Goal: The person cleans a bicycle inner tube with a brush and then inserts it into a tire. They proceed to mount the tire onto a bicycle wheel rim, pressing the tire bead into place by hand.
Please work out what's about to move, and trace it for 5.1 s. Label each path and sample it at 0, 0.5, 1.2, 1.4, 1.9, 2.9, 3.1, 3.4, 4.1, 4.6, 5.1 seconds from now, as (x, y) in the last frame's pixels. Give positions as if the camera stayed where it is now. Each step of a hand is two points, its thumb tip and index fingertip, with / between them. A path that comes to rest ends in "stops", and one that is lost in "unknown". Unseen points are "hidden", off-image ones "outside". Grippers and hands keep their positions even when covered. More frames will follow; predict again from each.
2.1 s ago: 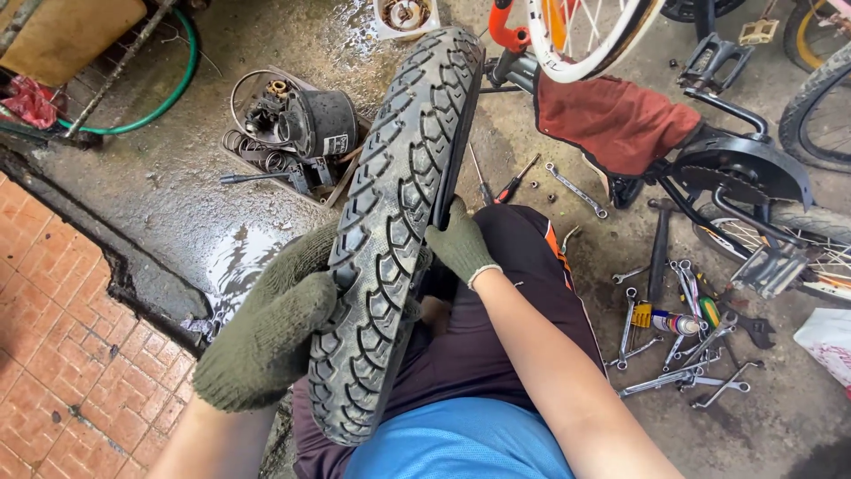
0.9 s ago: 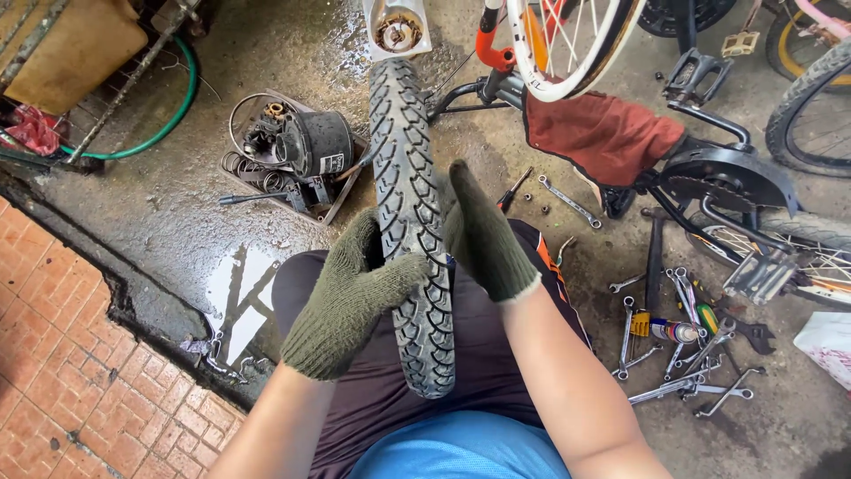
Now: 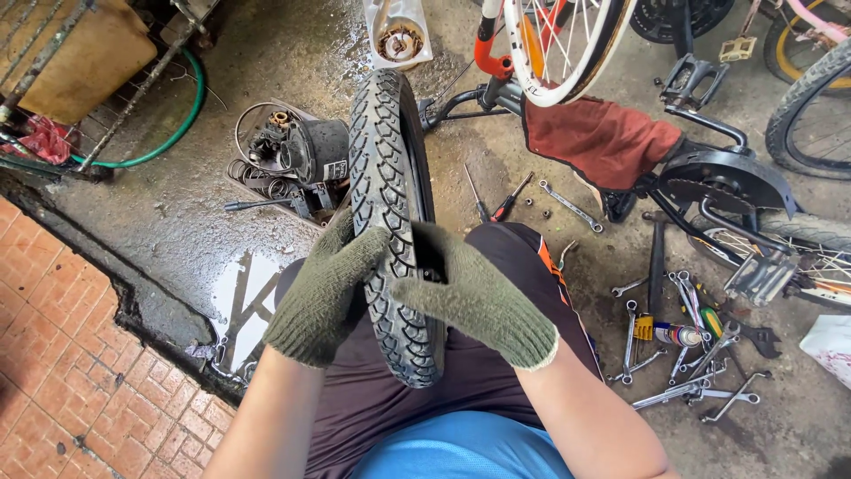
black bicycle tire: (396, 226) (394, 218) (366, 202) (396, 185) (390, 194) (385, 205) (389, 196) (388, 193) (374, 195) (373, 173) (329, 125)
left hand: (388, 233)/(397, 204) (382, 236)/(389, 195) (333, 206)/(351, 218) (411, 316)/(409, 282) (418, 293)/(396, 268) (282, 240)/(250, 232) (300, 253)/(275, 251) (320, 261)/(287, 258) (334, 299)/(316, 284) (310, 302)/(276, 268) (291, 256)/(261, 242)
right hand: (383, 304)/(394, 226) (404, 312)/(390, 262) (374, 238)/(380, 198) (363, 192)/(394, 163) (420, 201)/(412, 175) (503, 216)/(496, 225) (506, 211)/(501, 215) (506, 211)/(499, 217) (503, 223)/(484, 227) (530, 189)/(544, 164) (461, 125)/(509, 79)

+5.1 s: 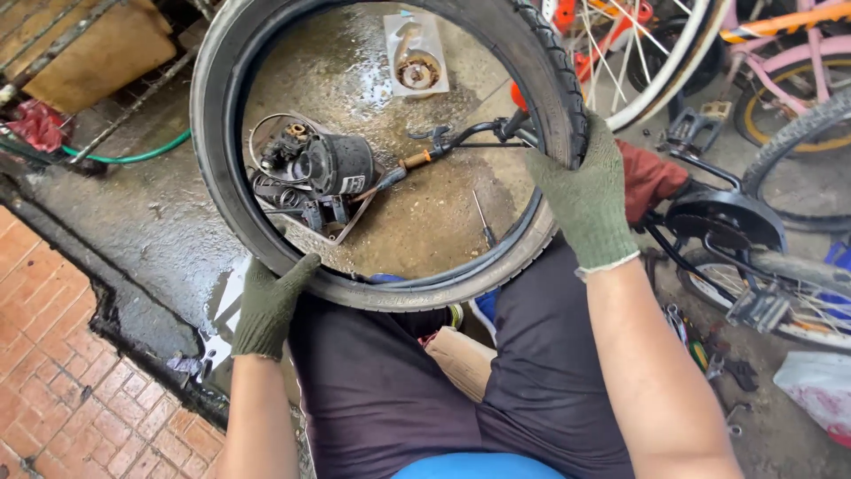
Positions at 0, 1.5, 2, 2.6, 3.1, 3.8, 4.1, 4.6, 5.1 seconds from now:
black bicycle tire: (388, 140) (441, 210) (431, 213) (433, 213) (424, 214) (422, 214) (420, 216) (420, 216) (410, 215)
white spoked bicycle wheel rim: (638, 47) (638, 47) (641, 5) (637, 7) outside (628, 12) (622, 17) outside outside
left hand: (326, 263)/(292, 245) (459, 205)/(425, 179) (439, 220)/(417, 191) (456, 217)/(420, 194) (438, 217)/(404, 199) (436, 216)/(400, 202) (433, 216)/(403, 208) (434, 216)/(399, 205) (407, 219)/(370, 191)
right hand: (520, 154)/(566, 118) (489, 202)/(514, 193) (570, 115)/(640, 64) (601, 82)/(620, 74) (628, 65)/(642, 59) (602, 89)/(649, 85) (597, 91)/(633, 96) (628, 61)/(631, 69) (749, 75)/(745, 69)

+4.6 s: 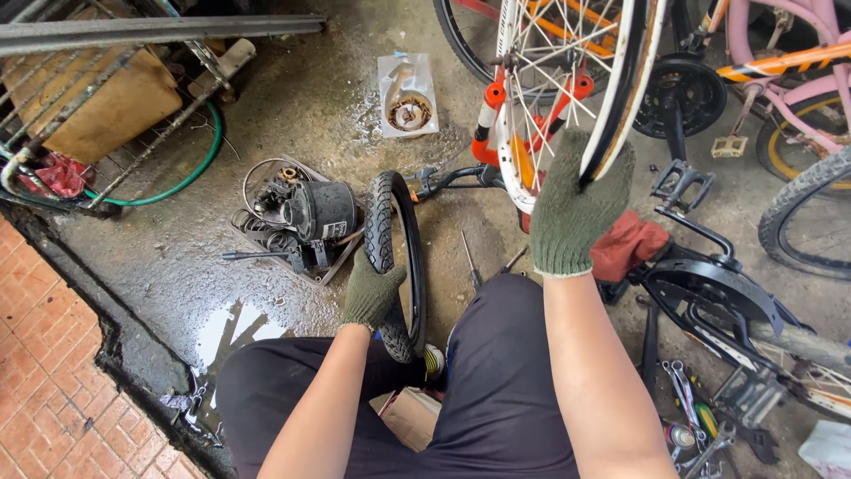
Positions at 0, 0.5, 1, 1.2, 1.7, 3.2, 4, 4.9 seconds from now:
black bicycle tire: (394, 265) (385, 263) (360, 248) (358, 256) (349, 248) (332, 246) (276, 223) (259, 187)
white spoked bicycle wheel rim: (578, 77) (654, 53) (673, 116) (671, 121) (463, 173) (417, 241) (416, 246) (420, 253)
left hand: (406, 267)/(374, 252) (380, 268)/(344, 239) (339, 245)/(313, 207) (339, 251)/(320, 207) (329, 245)/(311, 216) (302, 258)/(263, 225) (260, 248)/(207, 233) (252, 225)/(200, 198)
right hand: (573, 132)/(579, 138) (677, 172)/(677, 162) (707, 343)/(734, 330) (690, 339)/(714, 331) (521, 250)/(523, 248) (414, 229)/(423, 240) (405, 250)/(408, 254) (395, 303)/(396, 294)

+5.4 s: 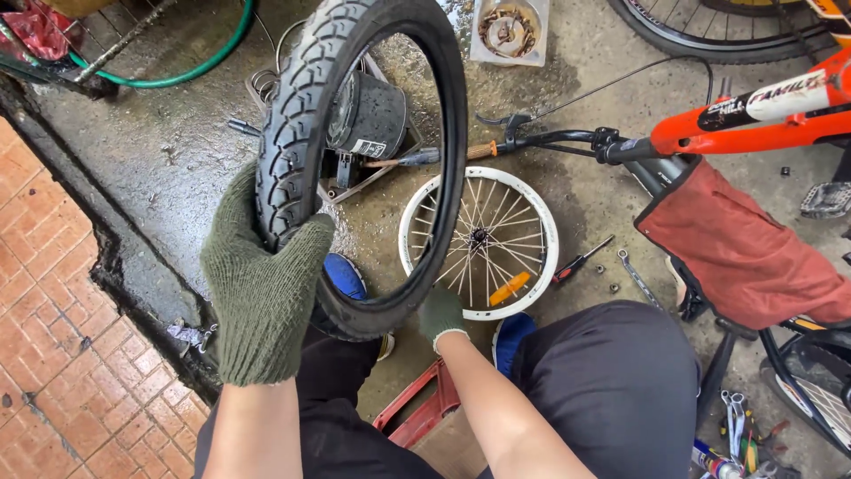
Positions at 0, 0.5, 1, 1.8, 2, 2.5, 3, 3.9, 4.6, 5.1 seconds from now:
black bicycle tire: (362, 157) (367, 165) (386, 179) (439, 205) (419, 202) (446, 219) (473, 262) (469, 268) (470, 270) (464, 264)
white spoked bicycle wheel rim: (479, 242) (471, 241) (463, 249) (465, 247) (460, 245) (472, 260) stops
left hand: (321, 231)/(266, 163) (337, 211)/(282, 147) (371, 183)/(283, 127) (414, 230)/(364, 152) (379, 242)/(344, 166) (373, 250)/(371, 190) (412, 251)/(388, 229) (399, 247)/(371, 217) (399, 251)/(373, 230) (393, 259)/(364, 236)
right hand: (426, 308)/(430, 285) (430, 308)/(435, 296) (446, 319)/(446, 292) (501, 303)/(510, 290) (525, 282)/(531, 275) (557, 232)/(532, 237) (544, 268)/(561, 274) (579, 275)/(570, 261) (576, 263)/(577, 253) (605, 224)/(619, 206)

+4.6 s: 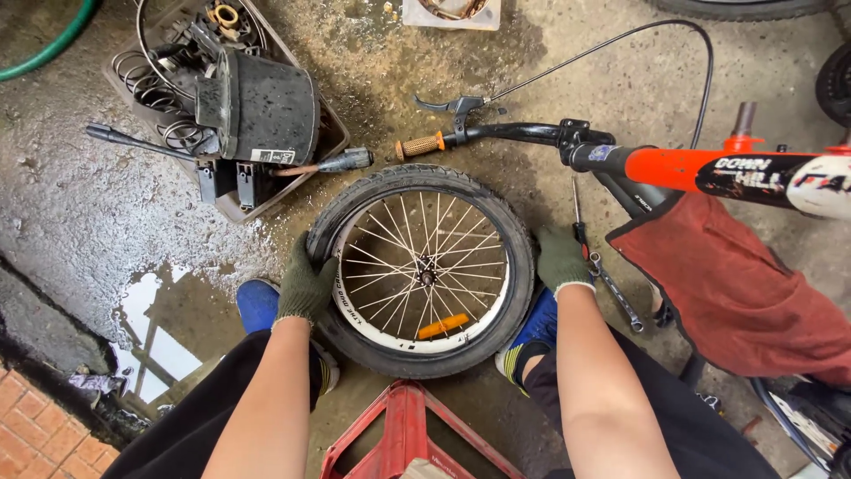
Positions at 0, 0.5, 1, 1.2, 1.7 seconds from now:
black bicycle tire: (422, 271) (417, 258) (417, 252) (420, 253) (417, 259)
small orange and black screwdriver: hidden (560, 206) (565, 224) (534, 251) (527, 263)
left hand: (337, 259)/(305, 233) (334, 262)/(299, 235) (337, 266)/(306, 244) (342, 266)/(312, 246) (337, 277)/(311, 261)
right hand: (537, 249)/(538, 236) (567, 218)/(583, 198) (561, 216)/(557, 214) (505, 263)/(532, 238) (506, 272)/(526, 257)

